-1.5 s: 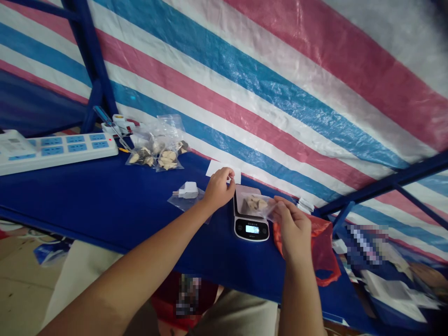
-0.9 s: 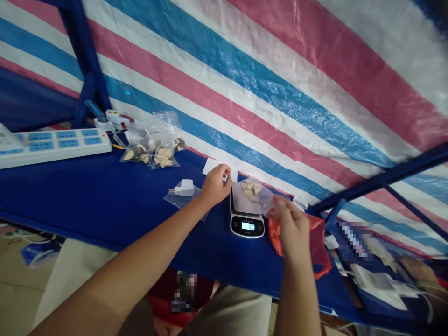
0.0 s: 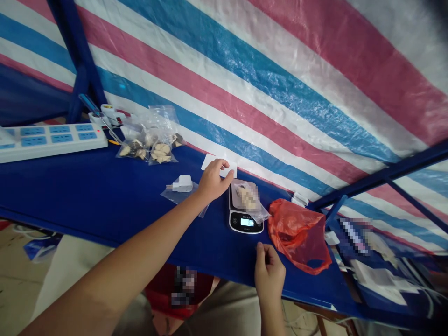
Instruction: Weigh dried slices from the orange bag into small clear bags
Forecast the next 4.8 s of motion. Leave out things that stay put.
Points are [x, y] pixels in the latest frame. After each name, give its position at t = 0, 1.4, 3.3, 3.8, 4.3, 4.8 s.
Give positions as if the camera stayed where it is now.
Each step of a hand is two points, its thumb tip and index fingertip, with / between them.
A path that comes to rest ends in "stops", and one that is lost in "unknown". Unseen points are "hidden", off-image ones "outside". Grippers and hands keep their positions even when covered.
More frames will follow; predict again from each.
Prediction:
left hand: [231, 172]/[228, 170] [229, 171]/[220, 187] [227, 181]/[227, 183] [193, 176]/[199, 186] [169, 205]/[175, 203] [184, 190]/[185, 184]
right hand: [260, 244]/[259, 252] [269, 250]/[261, 273] [187, 117]/[179, 108] [202, 179]/[207, 175] [215, 167]/[216, 172] [273, 174]/[265, 184]

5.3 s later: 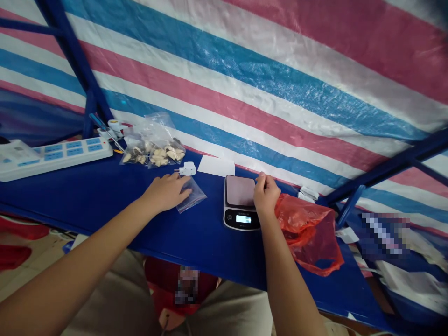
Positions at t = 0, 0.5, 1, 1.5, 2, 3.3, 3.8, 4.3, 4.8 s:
small clear zip bag: [191, 196] [212, 189] [240, 178] [244, 192] [210, 190] [221, 276] [257, 267] [247, 266] [272, 269]
right hand: [263, 174]/[256, 183] [261, 174]/[255, 185] [239, 181]/[235, 190] [247, 189]/[250, 198] [238, 195]/[236, 196] [237, 203]/[246, 220] [286, 225]/[285, 233] [275, 261]/[280, 272] [284, 255]/[289, 267]

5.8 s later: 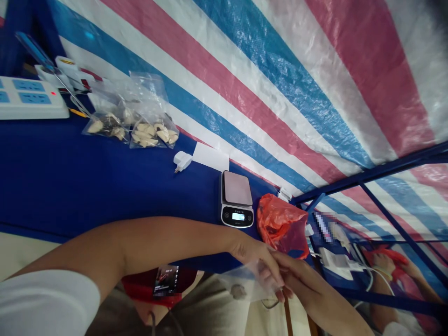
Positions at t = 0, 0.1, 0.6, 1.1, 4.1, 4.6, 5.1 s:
small clear zip bag: [246, 282] [246, 281] [243, 282] [242, 280] [243, 277] [245, 277] [245, 271]
left hand: [283, 289]/[288, 291] [283, 290]/[293, 292] [277, 296]/[270, 284] unknown
right hand: [279, 269]/[266, 252] [280, 270]/[267, 254] [274, 269]/[263, 259] [272, 268]/[260, 262] unknown

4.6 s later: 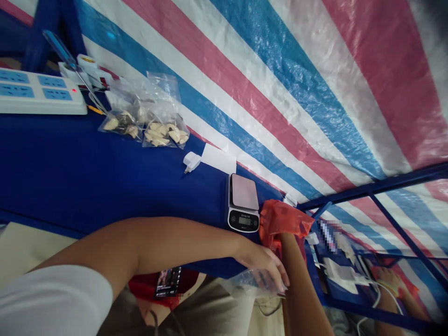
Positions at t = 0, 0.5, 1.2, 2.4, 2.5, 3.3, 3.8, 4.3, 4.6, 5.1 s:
small clear zip bag: [251, 283] [251, 277] [257, 281] [259, 282] [259, 282] [260, 275] [260, 259] [245, 192] stops
orange plastic bag: hidden [286, 228] [295, 236] stops
handful of dried slices: hidden hidden [299, 256] [282, 245] [282, 244] [256, 277] [255, 263] [242, 190] stops
left hand: [281, 300]/[287, 288] [286, 287]/[287, 278] [285, 291]/[288, 275] [287, 286]/[289, 275] [288, 285]/[289, 274] [290, 275]/[291, 273] [289, 246]/[290, 255] [248, 163]/[244, 148] [241, 160]/[238, 157] [238, 168]/[238, 157]

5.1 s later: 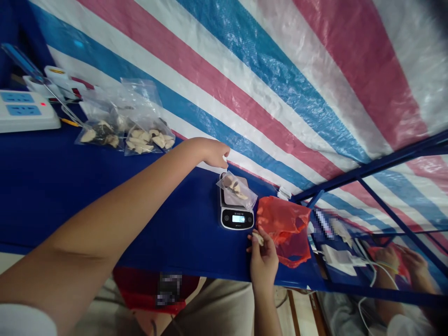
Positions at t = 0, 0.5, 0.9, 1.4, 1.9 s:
left hand: [226, 168]/[226, 157] [226, 172]/[226, 162] [227, 173]/[228, 163] [224, 183]/[224, 168] [222, 185]/[225, 175]
right hand: [256, 234]/[259, 230] [255, 236]/[255, 233] [257, 239]/[263, 245] [252, 198]/[252, 205] [255, 194]/[255, 201]

